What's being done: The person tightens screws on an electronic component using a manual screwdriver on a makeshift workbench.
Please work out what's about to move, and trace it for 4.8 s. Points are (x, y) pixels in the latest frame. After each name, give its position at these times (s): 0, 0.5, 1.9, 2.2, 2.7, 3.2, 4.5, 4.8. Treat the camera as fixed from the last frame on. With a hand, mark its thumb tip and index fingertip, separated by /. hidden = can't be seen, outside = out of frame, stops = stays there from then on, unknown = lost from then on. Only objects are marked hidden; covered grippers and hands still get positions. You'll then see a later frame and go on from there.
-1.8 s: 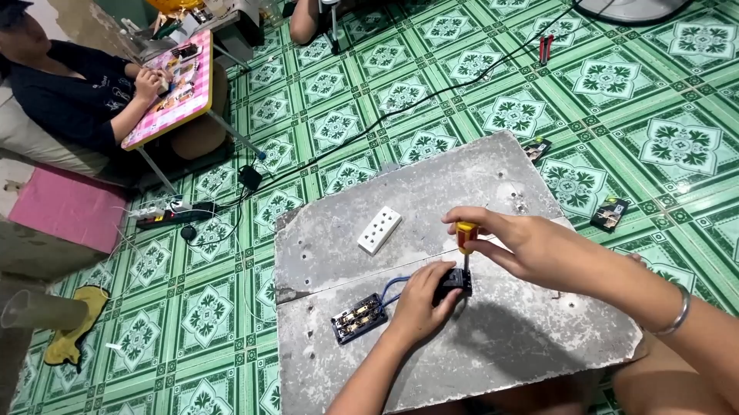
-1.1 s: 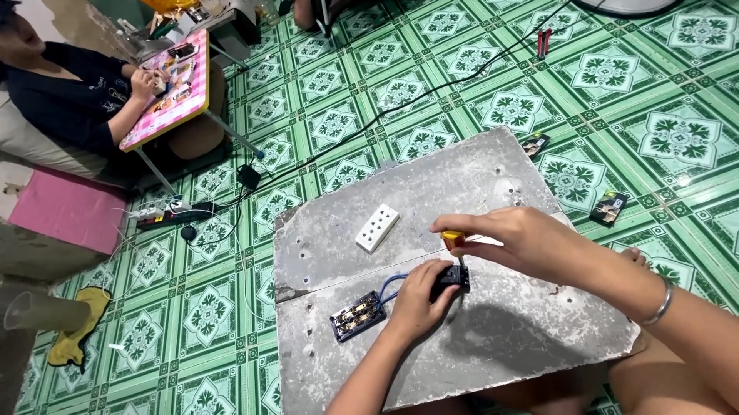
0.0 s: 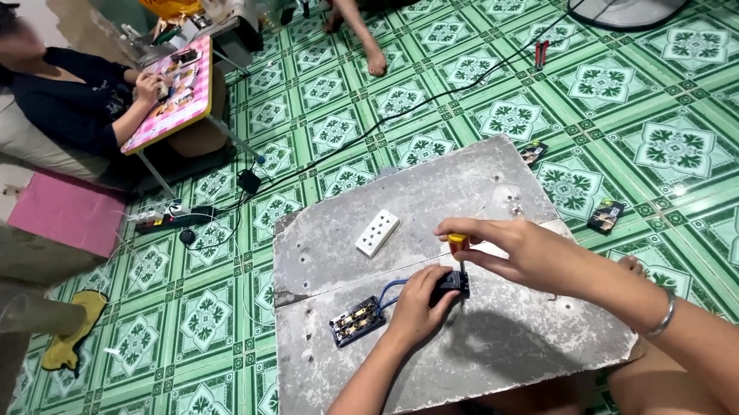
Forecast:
yellow and red screwdriver: (460, 248) (459, 250) (459, 254) (471, 251) (472, 249) (469, 255) (474, 250) (480, 248)
right hand: (466, 252)/(438, 221) (464, 258)/(435, 227) (468, 263)/(442, 230) (467, 257)/(458, 234) (469, 259)/(480, 185) (470, 266)/(468, 245) (493, 260)/(467, 222) (488, 265)/(489, 226)

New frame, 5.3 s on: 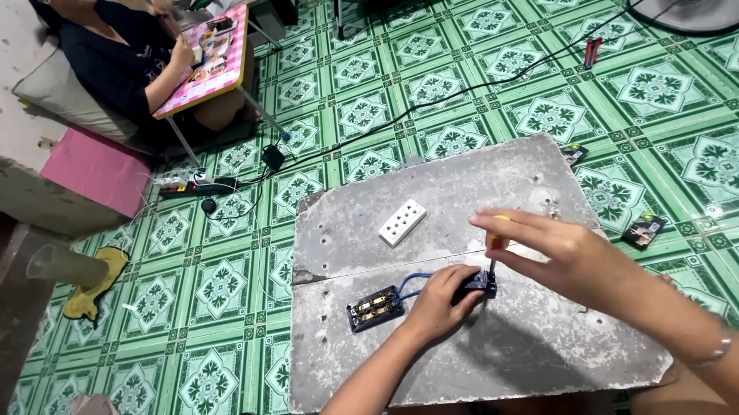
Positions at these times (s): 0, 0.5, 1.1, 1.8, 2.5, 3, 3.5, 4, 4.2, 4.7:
yellow and red screwdriver: (495, 243) (499, 242) (493, 251) (504, 237) (514, 243) (507, 246) (503, 244) (505, 247) (511, 239) (497, 231)
right hand: (499, 260)/(475, 223) (506, 251)/(486, 218) (503, 269)/(475, 222) (498, 255)/(496, 217) (513, 256)/(529, 234) (502, 260)/(513, 242) (504, 261)/(515, 242) (521, 247)/(499, 223) (507, 242)/(510, 215) (491, 231)/(486, 206)

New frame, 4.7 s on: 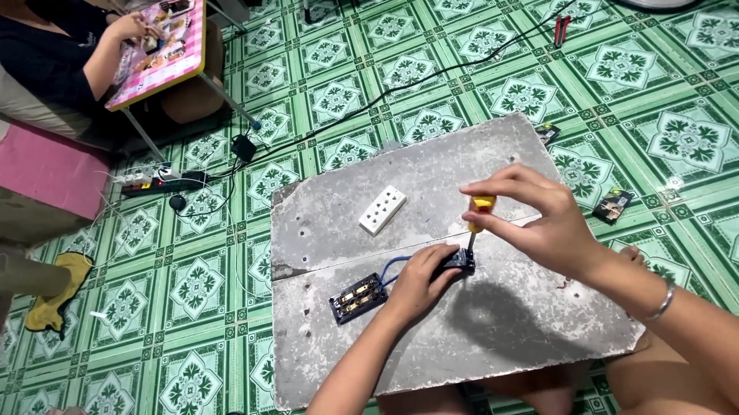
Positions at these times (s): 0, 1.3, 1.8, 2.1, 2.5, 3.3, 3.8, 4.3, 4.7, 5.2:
yellow and red screwdriver: (478, 216) (481, 217) (472, 221) (473, 226) (474, 227) (472, 236) (471, 246) stops
left hand: (458, 273)/(458, 246) (457, 273)/(446, 249) (456, 272)/(444, 252) (457, 274)/(447, 251) (456, 274)/(446, 251) (459, 277)/(453, 258) stops
right hand: (472, 216)/(467, 191) (493, 221)/(461, 183) (486, 235)/(450, 183) (480, 240)/(451, 201) (484, 241)/(456, 201) (489, 256)/(454, 209) (489, 266)/(456, 231) stops

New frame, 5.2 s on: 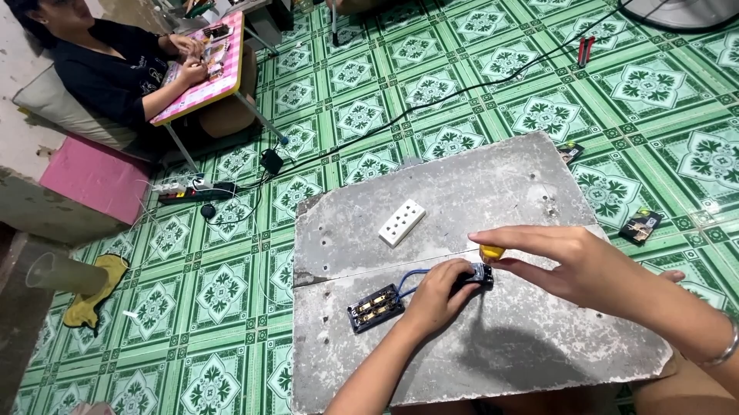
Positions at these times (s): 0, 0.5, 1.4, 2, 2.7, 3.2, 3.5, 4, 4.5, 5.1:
yellow and red screwdriver: (491, 254) (485, 264) (503, 233) (480, 248) (480, 255) (493, 240) (513, 220) (499, 235) stops
right hand: (505, 276)/(475, 239) (499, 282)/(472, 251) (522, 239)/(498, 196) (491, 267)/(465, 231) (497, 276)/(464, 236) (505, 253)/(483, 204) (532, 223)/(522, 171) (509, 238)/(494, 198) (512, 235)/(497, 201) (503, 265)/(491, 209)

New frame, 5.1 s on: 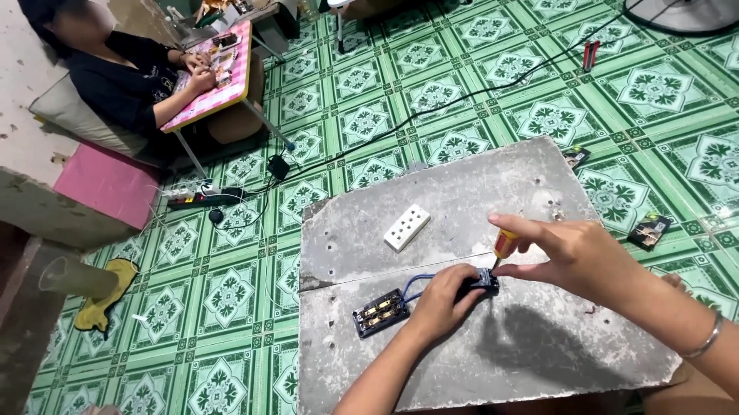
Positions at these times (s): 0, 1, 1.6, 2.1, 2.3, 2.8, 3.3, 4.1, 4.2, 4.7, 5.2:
right hand: (509, 272)/(496, 217) (512, 265)/(497, 219) (506, 257)/(486, 219) (505, 258)/(489, 218) (514, 245)/(493, 216) (511, 254)/(497, 209) (511, 254)/(497, 212) (520, 247)/(502, 214) (519, 251)/(501, 215) (524, 240)/(509, 216) (519, 247)/(508, 211)

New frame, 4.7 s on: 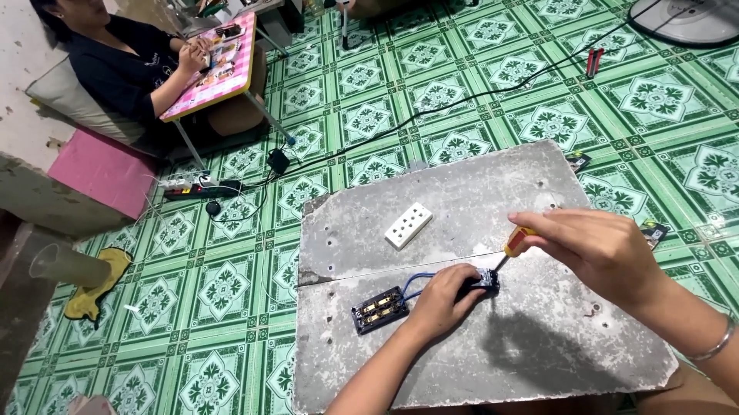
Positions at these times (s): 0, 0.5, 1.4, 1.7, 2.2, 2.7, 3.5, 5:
left hand: (482, 294)/(476, 275) (482, 295)/(477, 276) (483, 297)/(477, 277) (480, 289)/(449, 238) (388, 252)/(380, 231) (444, 306)/(464, 322) (475, 305)/(489, 308) (476, 303)/(488, 307)
right hand: (530, 240)/(516, 215) (524, 247)/(515, 210) (512, 268)/(502, 222) (511, 267)/(503, 221) (513, 265)/(503, 221) (513, 265)/(505, 220) (512, 262)/(501, 219) (529, 242)/(511, 216)

